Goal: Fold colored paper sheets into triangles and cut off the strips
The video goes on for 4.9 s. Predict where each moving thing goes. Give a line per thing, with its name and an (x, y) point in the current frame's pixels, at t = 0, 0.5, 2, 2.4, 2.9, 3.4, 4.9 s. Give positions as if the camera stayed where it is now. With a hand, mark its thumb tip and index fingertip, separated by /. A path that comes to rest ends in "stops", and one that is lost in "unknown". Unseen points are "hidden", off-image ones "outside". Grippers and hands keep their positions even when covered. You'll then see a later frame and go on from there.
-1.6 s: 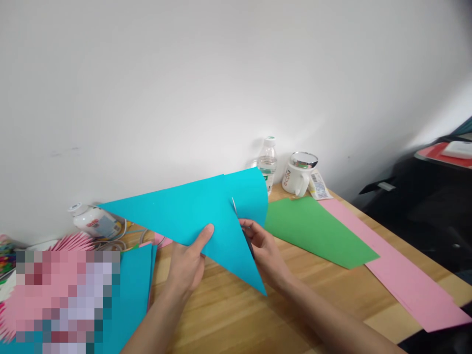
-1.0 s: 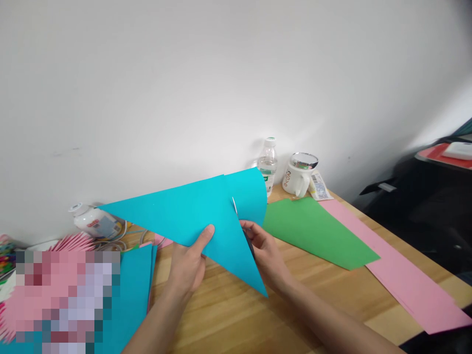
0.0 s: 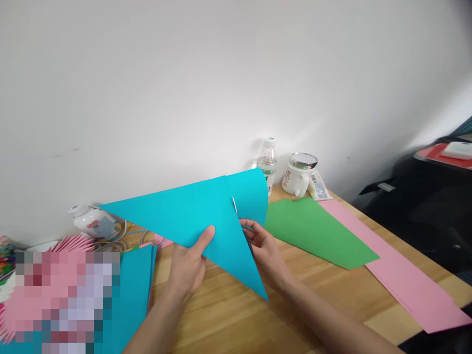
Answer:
blue folded paper triangle: (198, 219) (203, 222) (210, 226) (210, 226) (212, 223) (214, 224) (208, 223)
left hand: (218, 224)/(198, 207) (222, 227)/(203, 210) (227, 230)/(206, 213) (226, 230)/(206, 213) (206, 221)/(196, 205) (212, 223)/(197, 207) (209, 221)/(192, 205)
right hand: (238, 237)/(238, 226) (242, 234)/(240, 225) (244, 229)/(243, 220) (243, 230)/(244, 221) (247, 227)/(244, 221) (246, 227)/(245, 220) (242, 233)/(242, 220)

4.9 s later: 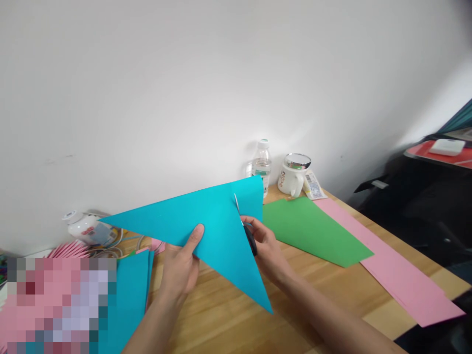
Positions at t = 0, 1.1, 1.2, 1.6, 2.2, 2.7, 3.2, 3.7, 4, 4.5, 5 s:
blue folded paper triangle: (204, 226) (201, 225) (200, 225) (191, 249) (189, 253) (190, 255) (193, 256) (194, 257) (194, 256) (196, 257) (179, 251)
blue paper strip: (251, 201) (249, 199) (249, 200) (237, 218) (232, 220) (232, 222) (234, 223) (236, 222) (236, 221) (239, 223) (252, 289)
black-handled scissors: (245, 224) (243, 223) (243, 222) (231, 239) (226, 243) (225, 245) (228, 243) (228, 242) (228, 242) (230, 239) (239, 232)
left hand: (205, 224)/(188, 209) (205, 223)/(186, 207) (204, 223)/(186, 208) (191, 245)/(182, 233) (185, 250)/(177, 239) (184, 253)/(173, 241) (187, 253)/(178, 242) (190, 252)/(176, 241) (190, 254)/(176, 242) (192, 253)/(177, 240) (176, 250)/(174, 247)
right hand: (238, 235)/(238, 222) (240, 232)/(238, 225) (240, 232)/(237, 225) (225, 246)/(223, 236) (219, 248)/(219, 240) (219, 250)/(218, 243) (221, 247)/(220, 239) (223, 246)/(221, 239) (223, 246)/(222, 239) (225, 244)/(223, 236) (228, 240)/(233, 226)

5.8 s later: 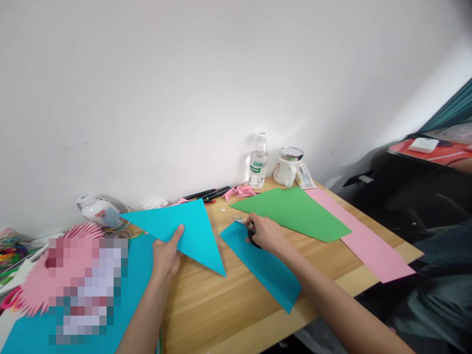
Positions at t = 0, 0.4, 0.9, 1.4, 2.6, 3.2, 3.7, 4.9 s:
blue folded paper triangle: (184, 229) (192, 232) (193, 230) (196, 233) (185, 227) (189, 230) (195, 232) (197, 232)
blue paper strip: (263, 265) (282, 247) (318, 220) stops
black-handled scissors: (249, 227) (287, 210) (314, 187) (234, 219) (233, 229) (237, 223) (231, 231) hidden
left hand: (182, 226)/(177, 223) (188, 226)/(182, 218) (189, 225)/(183, 215) (191, 224)/(180, 215) (184, 225)/(178, 219) (187, 226)/(180, 218) (196, 226)/(183, 219) (199, 227)/(188, 220)
right hand: (254, 236)/(249, 225) (292, 220)/(283, 210) (308, 191)/(310, 183) (222, 230)/(230, 217) (221, 242)/(226, 225) (224, 231)/(226, 225) (219, 250)/(221, 239) unknown

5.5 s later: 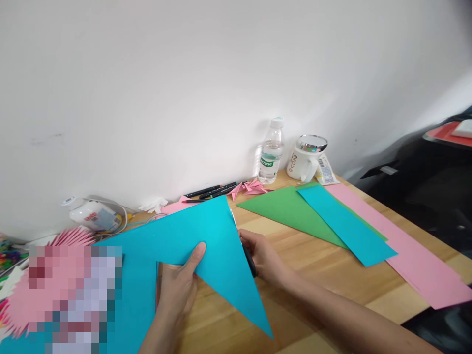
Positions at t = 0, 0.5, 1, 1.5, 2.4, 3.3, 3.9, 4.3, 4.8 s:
blue folded paper triangle: (201, 245) (200, 244) (200, 244) (201, 243) (196, 238) (202, 242) (203, 244) (197, 244) (181, 252)
black-handled scissors: (244, 245) (244, 243) (245, 242) (245, 246) (245, 241) (244, 249) (246, 247) (245, 240) (261, 215)
left hand: (205, 241)/(192, 227) (204, 242)/(192, 227) (203, 240)/(193, 229) (203, 240)/(193, 227) (198, 238)/(188, 224) (201, 240)/(189, 224) (205, 241)/(191, 225) (202, 240)/(190, 226) (194, 238)/(186, 233)

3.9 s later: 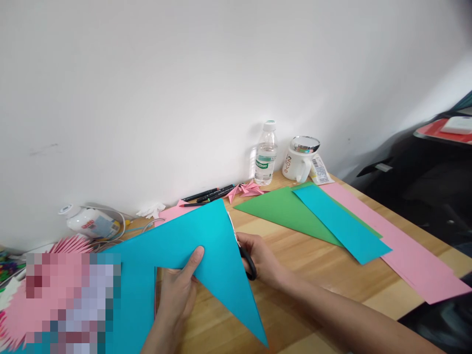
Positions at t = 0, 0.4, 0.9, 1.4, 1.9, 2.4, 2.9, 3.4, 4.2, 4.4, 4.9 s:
blue folded paper triangle: (198, 248) (192, 249) (176, 257) (176, 263) (143, 274) stops
blue paper strip: (341, 223) (341, 223) (341, 223) (341, 223) (297, 263) (292, 271) (279, 278) (272, 261) (357, 224) stops
black-handled scissors: (242, 250) (242, 242) (257, 217) (257, 217) (245, 255) (286, 236) (287, 244) (287, 245) (299, 213) (267, 212) (272, 211)
green folded paper sheet: (300, 211) (300, 211) (300, 211) (305, 218) (229, 254) (227, 258) (221, 256) (212, 246) (232, 256) (225, 251) (221, 248)
left hand: (202, 245)/(188, 230) (199, 244)/(188, 231) (191, 242)/(184, 237) (181, 243)/(139, 237) (213, 255)/(215, 244) (203, 248)/(188, 264) (191, 244)/(182, 263) (181, 244)/(172, 261) (184, 243)/(179, 241) (189, 243)/(178, 234) (195, 248)/(180, 231)
right hand: (225, 269)/(235, 259) (232, 247)/(231, 245) (244, 218)/(247, 220) (268, 220)/(262, 218) (243, 255)/(238, 249) (274, 245)/(281, 236) (281, 258)/(288, 247) (275, 255)/(286, 247) (285, 215)/(287, 207) (249, 223)/(262, 208) (252, 218)/(266, 210)

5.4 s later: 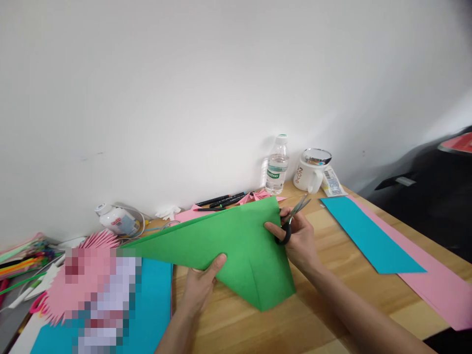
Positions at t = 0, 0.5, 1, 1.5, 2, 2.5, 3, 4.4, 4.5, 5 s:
black-handled scissors: (290, 218) (286, 220) (285, 221) (284, 221) (283, 220) (282, 219) (266, 232) (255, 267) (256, 265) (254, 269)
green folded paper sheet: (232, 248) (235, 252) (235, 256) (236, 255) (235, 253) (214, 223) (186, 227) (185, 203) (187, 202) (177, 201)
left hand: (223, 257)/(213, 238) (195, 239)/(187, 230) (181, 236)/(176, 226) (152, 236)/(148, 223) (154, 234)/(158, 225) (218, 249)/(205, 267) (219, 249)/(206, 232) (222, 228)/(213, 215) stops
right hand: (268, 224)/(282, 219) (266, 227)/(278, 219) (265, 228)/(278, 220) (265, 227)/(277, 219) (264, 227)/(277, 219) (264, 227)/(273, 216) (252, 242)/(262, 230) (249, 284)/(235, 269) (249, 282)/(236, 266) (248, 285)/(237, 270)

